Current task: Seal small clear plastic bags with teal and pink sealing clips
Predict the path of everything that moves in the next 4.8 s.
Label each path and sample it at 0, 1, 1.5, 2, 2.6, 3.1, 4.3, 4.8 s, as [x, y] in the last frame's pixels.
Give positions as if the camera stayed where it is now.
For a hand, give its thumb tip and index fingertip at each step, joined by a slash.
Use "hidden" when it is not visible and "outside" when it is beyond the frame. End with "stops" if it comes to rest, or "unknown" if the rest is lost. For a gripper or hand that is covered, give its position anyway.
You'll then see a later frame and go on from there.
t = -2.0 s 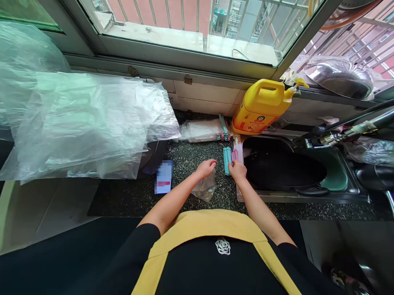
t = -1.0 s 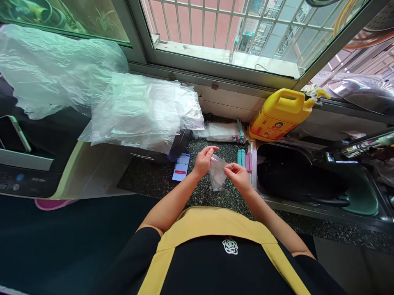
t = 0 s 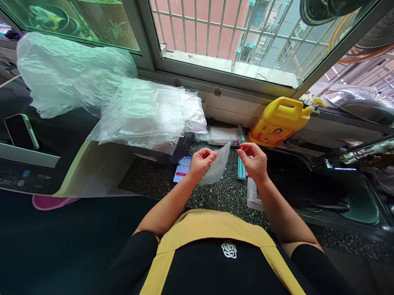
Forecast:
crinkled clear plastic bag: [216, 166] [219, 154] [196, 131] [158, 119] [154, 123] [153, 123] [141, 116] [141, 116]
left hand: [218, 153]/[213, 157] [206, 144]/[204, 150] [156, 89]/[159, 96] [126, 63]/[126, 70] [136, 76]/[136, 77] [131, 77]/[128, 75] [236, 133]/[235, 134] [240, 127]/[235, 128]
right hand: [236, 150]/[237, 146] [239, 148]/[239, 151] [233, 87]/[230, 89] [178, 67]/[178, 68] [177, 82]/[176, 80] [184, 85]/[184, 83] [243, 141]/[244, 140] [241, 142]/[242, 141]

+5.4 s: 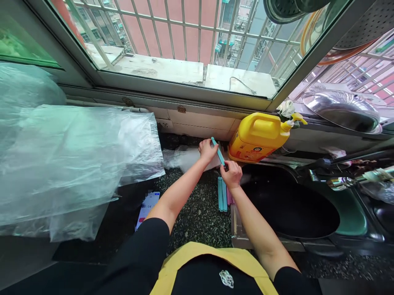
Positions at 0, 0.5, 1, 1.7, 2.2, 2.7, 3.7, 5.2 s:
folded translucent plastic bag: [192, 159] [202, 210] [202, 268] [179, 285] outside outside [166, 291] [170, 278]
teal sealing clip: [219, 152] [216, 192] [211, 225] [194, 236] [178, 242] [184, 239] [185, 235] [189, 227]
left hand: [216, 145]/[213, 141] [212, 181]/[207, 174] [200, 216]/[195, 214] [187, 228]/[183, 229] [178, 239]/[174, 240] [184, 238]/[181, 238] [172, 225]/[174, 231] [181, 209]/[183, 222]
right hand: [223, 165]/[223, 163] [224, 208]/[224, 207] [228, 240]/[227, 237] [202, 245]/[203, 238] [182, 249]/[183, 243] [189, 246]/[189, 243] [191, 239]/[192, 239] [194, 232]/[195, 233]

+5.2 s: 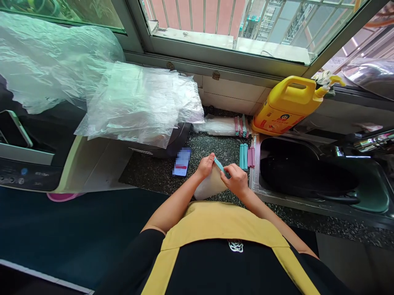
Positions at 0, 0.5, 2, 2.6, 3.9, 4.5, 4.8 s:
teal sealing clip: [220, 166] [219, 166] [217, 165] [217, 164] [235, 170] stops
left hand: [215, 151]/[213, 164] [215, 151]/[215, 163] [212, 150]/[210, 162] [211, 150]/[209, 162] [207, 150]/[202, 157] stops
right hand: [223, 170]/[223, 172] [222, 171]/[223, 172] [220, 169]/[221, 170] [222, 168]/[222, 169] [250, 172]/[250, 171] [256, 176]/[256, 173] [249, 175]/[250, 171]

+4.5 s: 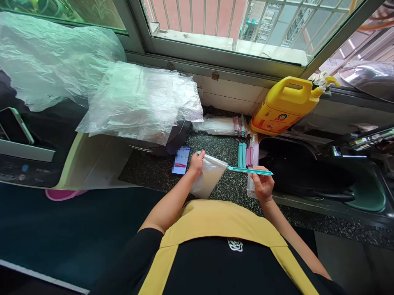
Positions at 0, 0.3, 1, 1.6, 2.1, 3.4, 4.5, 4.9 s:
teal sealing clip: [234, 169] [234, 167] [239, 170] [235, 171] [231, 173] [218, 161] stops
left hand: [206, 150]/[201, 156] [206, 149]/[202, 155] [209, 148]/[205, 156] [203, 144]/[203, 154] [204, 145]/[202, 156] [208, 146]/[205, 157] [210, 146]/[207, 157] [217, 150]/[208, 158]
right hand: [253, 173]/[254, 171] [247, 173]/[248, 169] [233, 169]/[233, 167] [231, 171]/[231, 168] [227, 173]/[227, 171] [225, 171]/[223, 166] [221, 170]/[221, 166] [220, 170]/[220, 167]

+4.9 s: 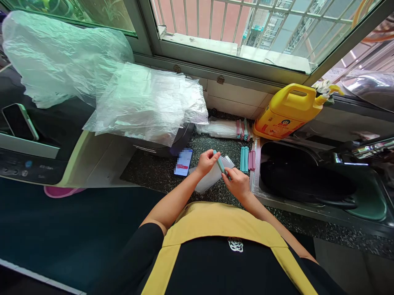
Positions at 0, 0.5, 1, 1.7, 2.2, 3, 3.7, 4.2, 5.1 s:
folded translucent plastic bag: [212, 175] [211, 176] [212, 176] [212, 176] [211, 176] [205, 182] [204, 181] [217, 176] [220, 175]
teal sealing clip: [220, 164] [221, 164] [224, 163] [224, 163] [224, 163] [220, 164] [216, 159] [235, 155] [253, 151]
left hand: [221, 152]/[212, 160] [221, 151]/[212, 160] [223, 152]/[214, 160] [223, 152]/[215, 160] [223, 152]/[215, 160] [214, 155]/[211, 162] [212, 152]/[210, 159] [231, 149]/[227, 156] [233, 155]/[231, 159]
right hand: [223, 173]/[223, 170] [223, 172]/[223, 170] [223, 172]/[224, 176] [223, 172]/[224, 176] [223, 172]/[223, 175] [219, 171]/[219, 170] [215, 168]/[216, 168] [231, 166]/[231, 167] [249, 163]/[251, 164]

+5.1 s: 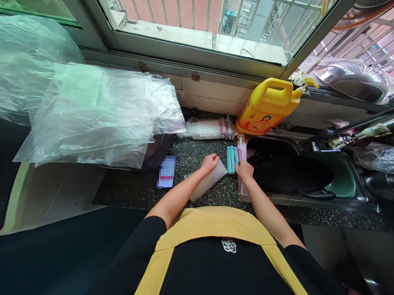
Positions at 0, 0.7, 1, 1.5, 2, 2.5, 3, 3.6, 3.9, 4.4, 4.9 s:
folded translucent plastic bag: [208, 180] [206, 180] [206, 174] [197, 181] [195, 181] [194, 183] [201, 171] [213, 170] [218, 158] [221, 151] [200, 149]
teal sealing clip: [236, 157] [235, 165] stops
left hand: [219, 157]/[218, 162] [207, 154]/[208, 158] [200, 153]/[201, 158] [191, 159]/[192, 164] [197, 167]/[194, 170] [200, 165]/[195, 171] [179, 138]/[179, 147] [194, 144]/[191, 151] [199, 150]/[194, 154] [225, 123]/[218, 127] [221, 106]/[203, 119]
right hand: [236, 163]/[238, 163] [235, 161]/[236, 159] [226, 161]/[223, 159] [215, 163]/[213, 155] [213, 158]/[213, 155] [204, 162]/[207, 165] [219, 193]/[220, 186] [253, 164]/[252, 168] [258, 138]/[260, 141] [244, 82]/[244, 73] [212, 65]/[229, 89]

